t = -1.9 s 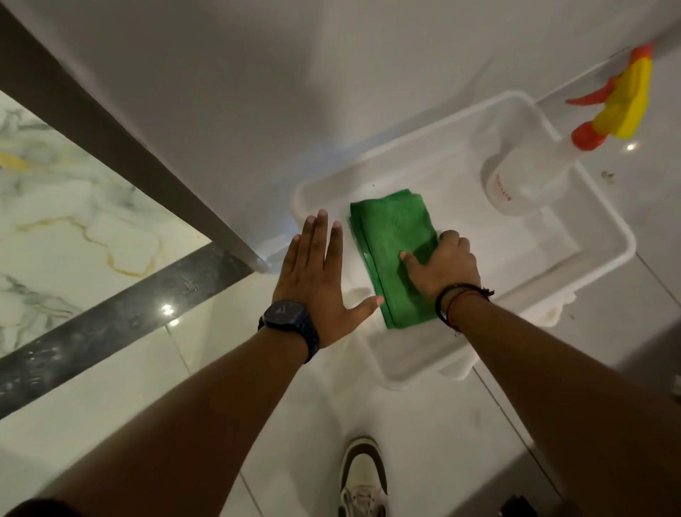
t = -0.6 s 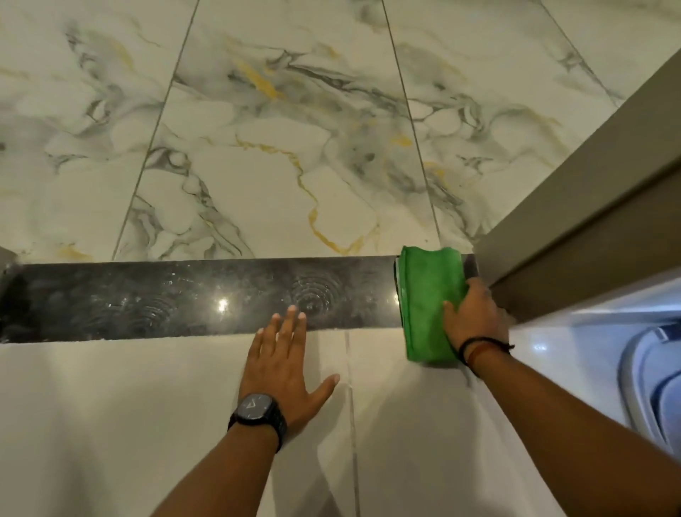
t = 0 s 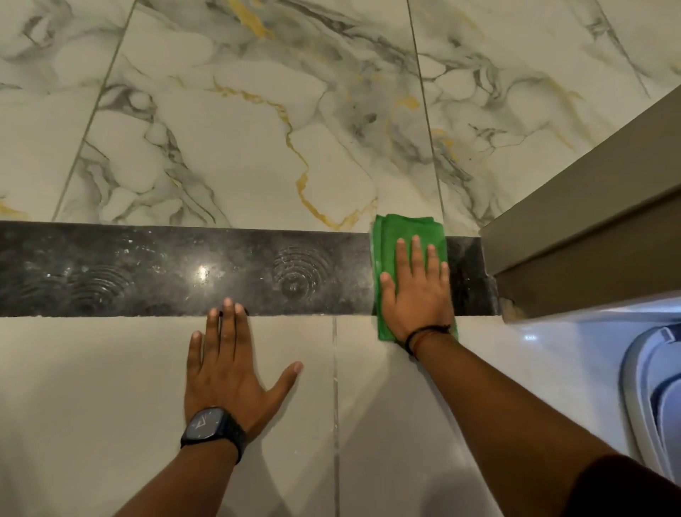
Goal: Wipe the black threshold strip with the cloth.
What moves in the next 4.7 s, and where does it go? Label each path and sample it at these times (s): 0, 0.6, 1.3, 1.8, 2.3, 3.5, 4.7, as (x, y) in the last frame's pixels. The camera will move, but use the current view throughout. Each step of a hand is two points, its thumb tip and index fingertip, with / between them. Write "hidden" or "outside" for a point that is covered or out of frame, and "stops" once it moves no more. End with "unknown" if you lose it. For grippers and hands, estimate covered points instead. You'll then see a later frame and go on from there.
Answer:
green cloth: (412, 277) (399, 308) (295, 301) (368, 300) (291, 273) (153, 292) (126, 297)
left hand: (293, 360)/(234, 307) (281, 362)/(216, 307) (241, 363)/(167, 313) (207, 375)/(134, 315) (180, 364)/(96, 315) (65, 371)/outside (53, 368)/outside
right hand: (385, 274)/(403, 240) (386, 319)/(383, 281) (272, 314)/(262, 276) (363, 304)/(364, 267) (260, 273)/(261, 236) (132, 306)/(104, 265) (123, 319)/(70, 289)

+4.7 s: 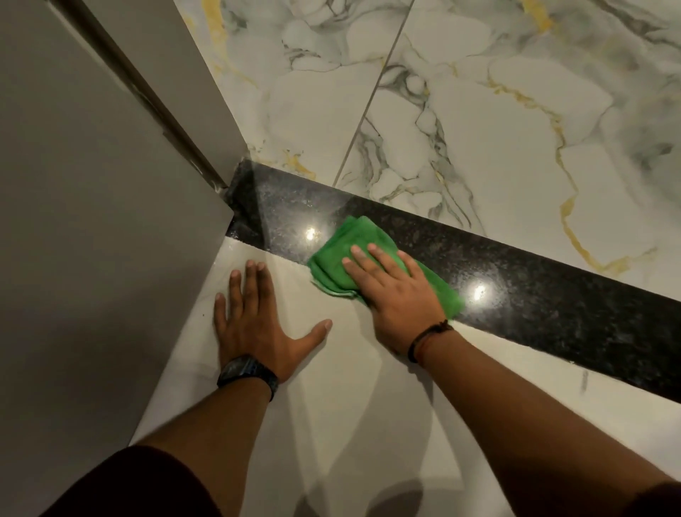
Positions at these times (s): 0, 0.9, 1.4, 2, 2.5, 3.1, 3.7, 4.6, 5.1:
green cloth: (381, 275) (336, 249) (296, 203) (349, 214) (383, 275) (464, 297) (626, 343) outside (641, 499)
left hand: (326, 320)/(258, 266) (324, 314)/(255, 265) (323, 316)/(255, 263) (323, 315)/(256, 266) (326, 317)/(257, 266) (361, 305)/(283, 271) (496, 366)/(398, 301) (558, 409)/(458, 339) (552, 421)/(485, 350)
right hand: (376, 295)/(348, 255) (331, 270)/(300, 238) (284, 218)/(259, 177) (334, 226)/(318, 186) (376, 298)/(349, 261) (459, 319)/(436, 269) (604, 336)/(620, 295) (665, 367)/(677, 328) (643, 496)/(642, 436)

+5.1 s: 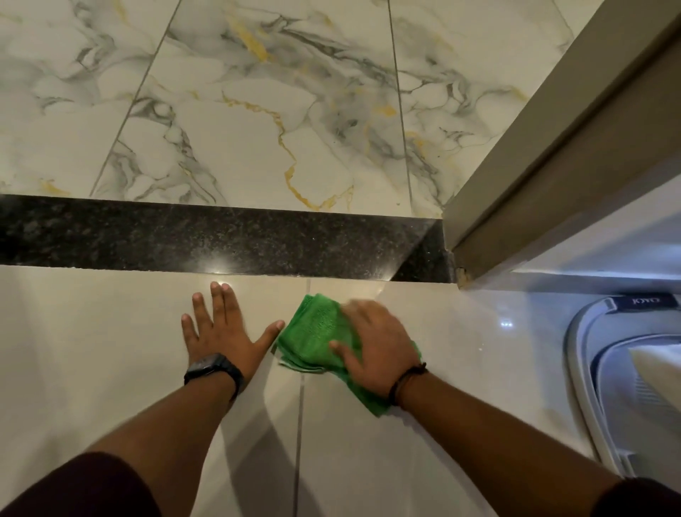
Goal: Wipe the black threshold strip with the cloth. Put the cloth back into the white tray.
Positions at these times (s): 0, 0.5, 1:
green cloth: (340, 348) (381, 306) hidden
left hand: (276, 318)/(218, 284) (315, 280)/(280, 243) unknown
right hand: (332, 343)/(341, 307) (375, 293)/(392, 282) unknown

